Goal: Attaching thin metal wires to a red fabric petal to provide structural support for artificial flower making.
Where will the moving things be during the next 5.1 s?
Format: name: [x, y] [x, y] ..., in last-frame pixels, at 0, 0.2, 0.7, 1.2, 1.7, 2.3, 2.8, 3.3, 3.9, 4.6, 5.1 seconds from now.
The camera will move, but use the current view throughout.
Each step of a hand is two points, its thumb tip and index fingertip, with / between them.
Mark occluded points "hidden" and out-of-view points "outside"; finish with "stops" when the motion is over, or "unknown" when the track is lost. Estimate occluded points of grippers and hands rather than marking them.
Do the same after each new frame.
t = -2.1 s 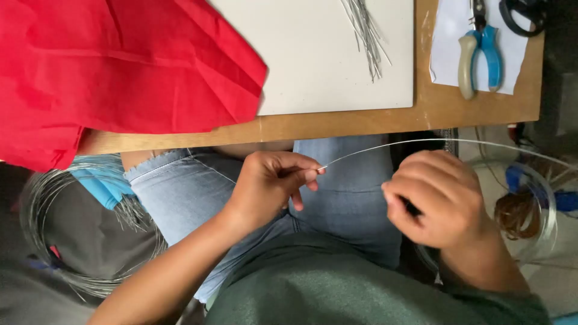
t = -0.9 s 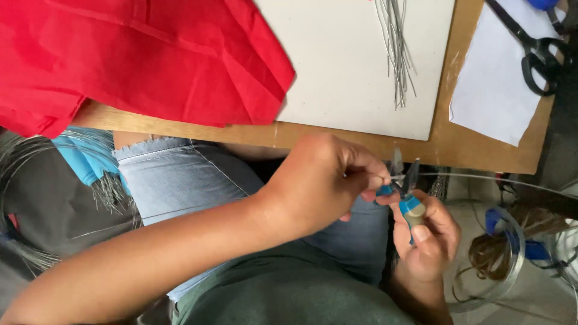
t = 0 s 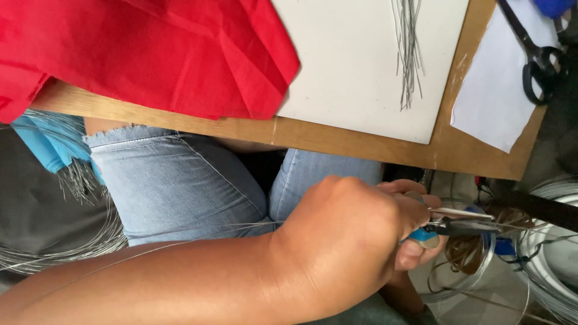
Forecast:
blue and beige needle-nose pliers: [435, 226] [435, 225] [415, 215] [391, 231] [310, 238] [516, 132] [502, 125] stops
long thin metal wire: [515, 227] [523, 228] [466, 215] [496, 219] [475, 280] outside [538, 263] [484, 259] outside [354, 190] [366, 165]
cut piece of thin wire: [181, 242] [187, 250] [284, 103] outside [371, 52] stops
cut piece of thin wire: [217, 229] [218, 231] [298, 109] outside [391, 58] stops
left hand: [398, 259]/[403, 259] [427, 253]/[394, 238] [375, 219]/[409, 234] [438, 147]/[434, 139] [344, 241]/[363, 264] [341, 278]/[384, 280] [398, 172]/[395, 183] [368, 212]/[374, 218] outside [317, 84]/[320, 98] [302, 95]/[316, 30]
right hand: [430, 207]/[414, 186] [438, 201]/[415, 173] [370, 229]/[371, 220] [363, 220]/[364, 218] [315, 232]/[311, 230] [508, 139]/[515, 158] [416, 233]/[425, 195] unknown

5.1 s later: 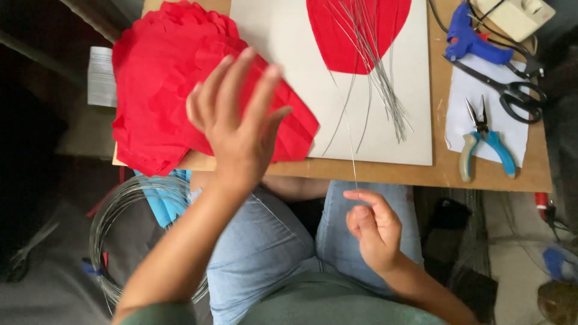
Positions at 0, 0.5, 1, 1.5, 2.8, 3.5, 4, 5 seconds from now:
long thin metal wire: [352, 158] [315, 166] [317, 170] [324, 173] [317, 138] [309, 143] [296, 138] [288, 133]
left hand: [285, 101]/[282, 80] [307, 142]/[314, 125] [311, 136]/[316, 128] [322, 141]/[322, 130] [329, 161]/[325, 153] [326, 168]/[322, 157] [304, 146]/[299, 139] [248, 70]/[243, 74]
right hand: [362, 209]/[348, 196] [334, 228]/[321, 221] [334, 228]/[322, 233] [336, 227]/[324, 235] [347, 210]/[336, 216] [347, 212]/[337, 221] [351, 226]/[342, 237] [364, 244]/[357, 254]

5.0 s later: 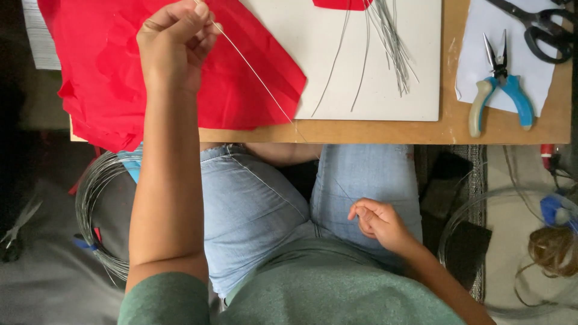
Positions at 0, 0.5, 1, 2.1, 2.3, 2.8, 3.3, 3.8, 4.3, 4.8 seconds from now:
long thin metal wire: [266, 90] [306, 91] [306, 79] [338, 59] [337, 47] [459, 23] [451, 14] [470, 21] [466, 31] [358, 62]
cut piece of thin wire: [339, 50] [339, 50] [339, 50] [339, 50] [339, 50] [339, 50] [330, 41] [328, 48] [330, 37] [313, 67]
left hand: [205, 8]/[199, 14] [263, 19]/[259, 20] outside/[272, 0] [342, 59]/[341, 69] [344, 75]/[342, 70] [344, 20]/[324, 21] [328, 27]/[323, 27] [331, 24]/[330, 17] [330, 45]/[332, 42] [334, 107]/[334, 108]
right hand: [359, 209]/[351, 219] [362, 207]/[344, 197] [350, 176]/[334, 171] [352, 160]/[338, 153] [359, 156]/[345, 148] [429, 138]/[408, 127] [425, 129]/[404, 120] [432, 145]/[411, 132] [415, 141]/[406, 136] [342, 155]/[341, 151]

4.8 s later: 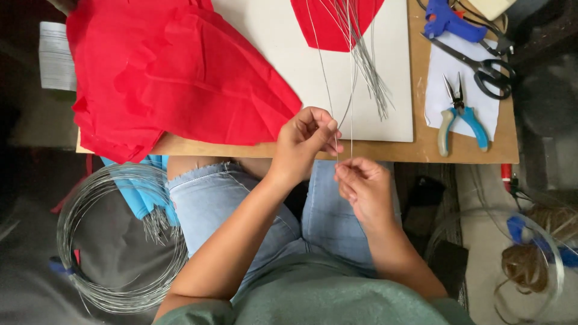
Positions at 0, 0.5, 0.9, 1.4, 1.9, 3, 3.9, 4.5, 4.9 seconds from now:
long thin metal wire: [351, 90] [341, 92] [336, 95] [325, 96] [344, 96] [325, 95] [348, 99] [326, 98] [329, 102]
cut piece of thin wire: [326, 86] [326, 94] [317, 82] [285, 66] [308, 73] [320, 68] [326, 81] [333, 83] [327, 75]
left hand: [335, 124]/[334, 125] [335, 134]/[336, 123] [325, 125]/[323, 123] [310, 105]/[304, 102] [321, 108]/[316, 105] [316, 109]/[314, 105] [328, 130]/[328, 122] [321, 127]/[323, 121] [317, 112]/[315, 107]
right hand: [338, 168]/[337, 165] [335, 176]/[334, 175] [335, 177]/[334, 177] [333, 182]/[332, 179] [334, 173]/[336, 172] [323, 179]/[325, 176] [330, 173]/[332, 171] [317, 178]/[322, 176] [323, 178]/[325, 175]

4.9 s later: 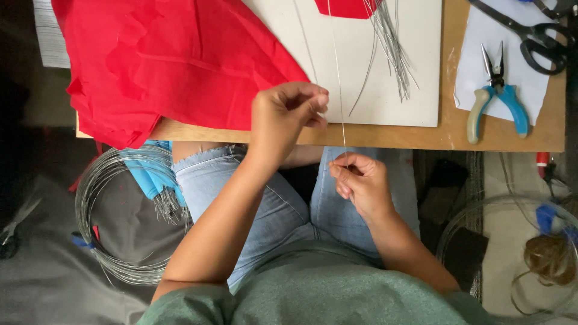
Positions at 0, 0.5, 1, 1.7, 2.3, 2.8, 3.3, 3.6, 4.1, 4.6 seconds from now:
long thin metal wire: [339, 81] [340, 79] [337, 100] [333, 86] [313, 98] [309, 97] [316, 98] [313, 101] [315, 104] [318, 109]
cut piece of thin wire: [313, 70] [315, 74] [291, 64] [310, 82] [306, 94] [304, 98] [312, 99] [308, 102] [310, 105] [314, 110]
left hand: [323, 95]/[321, 89] [324, 105]/[324, 100] [289, 49]/[289, 47] [309, 70]/[308, 69] [290, 50]/[289, 48] [279, 37]/[287, 32] [293, 54]/[297, 46] [281, 35]/[289, 35] [285, 38]/[291, 36] [292, 40]/[297, 35]
right hand: [330, 168]/[333, 164] [329, 170]/[332, 166] [335, 183]/[338, 182] [356, 180]/[341, 167] [350, 193]/[344, 175] [352, 197]/[344, 181] [351, 193]/[343, 179] [350, 193]/[341, 184] [347, 195]/[338, 185] [340, 200]/[332, 195]

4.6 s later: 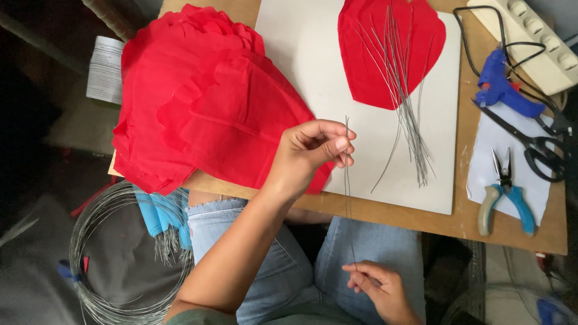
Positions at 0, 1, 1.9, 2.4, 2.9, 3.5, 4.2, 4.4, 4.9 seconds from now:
long thin metal wire: [350, 190] [365, 219] [365, 225] [372, 221] [365, 221] [370, 217] [371, 219] [372, 221] [374, 231]
cut piece of thin wire: [346, 190] [363, 209] [364, 211] [370, 212] [362, 211] [366, 212] [365, 207] [366, 209] [368, 214]
left hand: [347, 141]/[351, 136] [370, 165]/[377, 159] [375, 169]/[374, 156] [378, 168]/[378, 159] stops
right hand: [355, 274]/[346, 268] [360, 211]/[361, 207] [359, 211]/[364, 203] [395, 153]/[394, 139] [382, 153]/[385, 147] [387, 157]/[382, 145] [366, 191]/[376, 184] [363, 194]/[375, 188] [367, 191]/[375, 197]

